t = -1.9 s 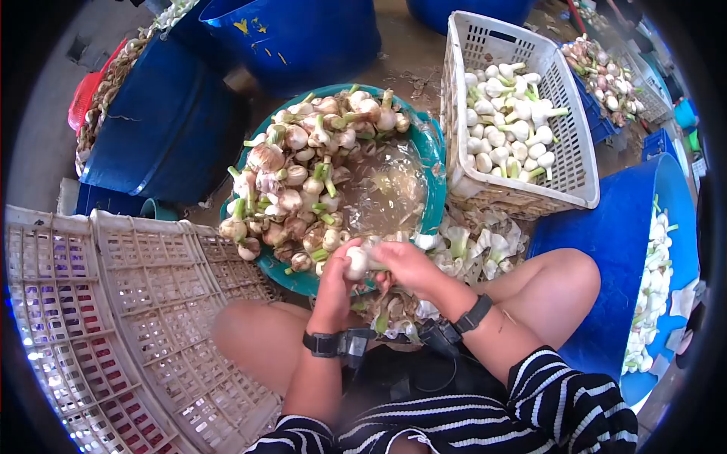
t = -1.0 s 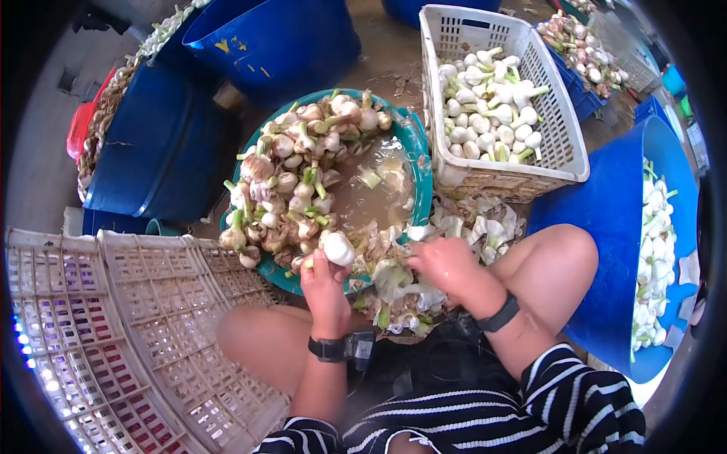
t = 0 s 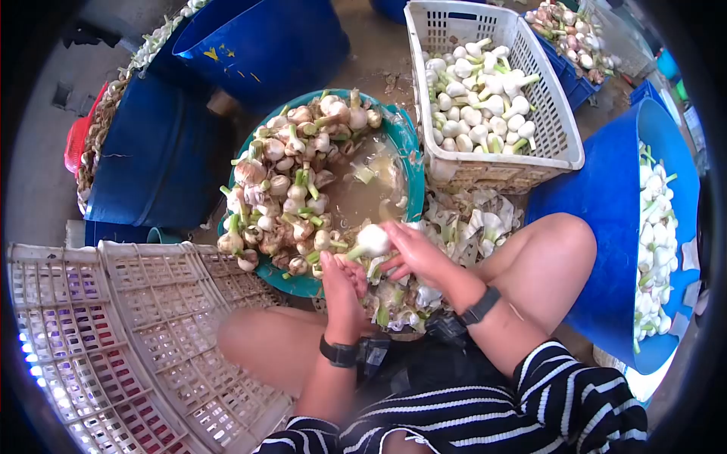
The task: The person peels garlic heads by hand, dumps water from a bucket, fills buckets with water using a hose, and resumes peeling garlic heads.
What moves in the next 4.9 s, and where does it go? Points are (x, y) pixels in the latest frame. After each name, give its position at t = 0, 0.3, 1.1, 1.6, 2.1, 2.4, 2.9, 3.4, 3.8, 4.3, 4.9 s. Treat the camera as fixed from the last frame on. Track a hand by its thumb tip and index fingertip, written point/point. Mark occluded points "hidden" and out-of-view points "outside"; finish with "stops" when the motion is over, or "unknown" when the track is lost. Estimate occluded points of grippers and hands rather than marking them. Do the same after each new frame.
garlic head with green stem: (371, 241) (463, 7) hidden hidden hidden hidden hidden hidden hidden hidden hidden
garlic head with green stem: hidden (333, 262) (335, 261) (353, 263) (342, 259) (360, 264) (372, 285) (365, 283) (364, 264) hidden hidden
left hand: (321, 250)/(352, 262) (281, 260)/(298, 261) (314, 249)/(329, 242) (344, 265)/(351, 239) (335, 266)/(324, 264) (364, 281)/(373, 277) (363, 268)/(358, 265) (343, 262)/(345, 259) (322, 255)/(331, 242) (274, 270)/(282, 265) (315, 248)/(327, 253)
right hand: (388, 221)/(381, 226) (338, 188)/(336, 190) (346, 261)/(347, 274) (357, 244)/(360, 247) (419, 244)/(424, 244) (378, 263)/(387, 265) (377, 271)/(375, 265) (375, 270)/(379, 270) (387, 264)/(386, 262) (325, 270)/(312, 263) (342, 285)/(354, 284)

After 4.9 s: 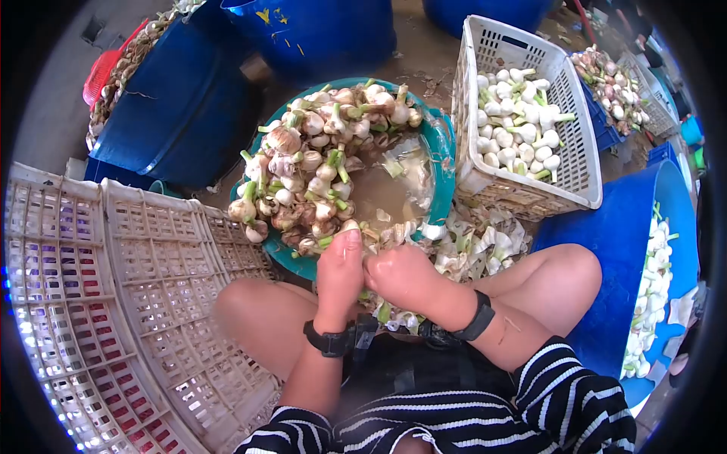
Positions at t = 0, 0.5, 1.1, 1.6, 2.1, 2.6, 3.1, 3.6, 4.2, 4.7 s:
garlic head with green stem: hidden (366, 266) (362, 245) (373, 250) (378, 268) (396, 255) (351, 253) (473, 220) hidden hidden
garlic head with green stem: (349, 228) (349, 228) (349, 228) (349, 228) (349, 228) (349, 228) (349, 228) (349, 228) (345, 228) (337, 259)
left hand: (351, 229)/(359, 236) (364, 240)/(365, 224) (344, 250)/(337, 236) (361, 254)/(345, 226) (382, 261)/(386, 239) (391, 270)/(394, 258) (326, 247)/(331, 254) (278, 253)/(313, 239) (301, 250)/(303, 248) (348, 245)/(343, 240)
right hand: (369, 272)/(380, 273) (379, 256)/(378, 259) (398, 309)/(398, 299) (389, 257)/(390, 266) (393, 262)/(400, 279) (408, 244)/(398, 255) (455, 273)/(457, 273) (500, 191)/(454, 179) (350, 237)/(352, 229) (356, 269)/(367, 263)

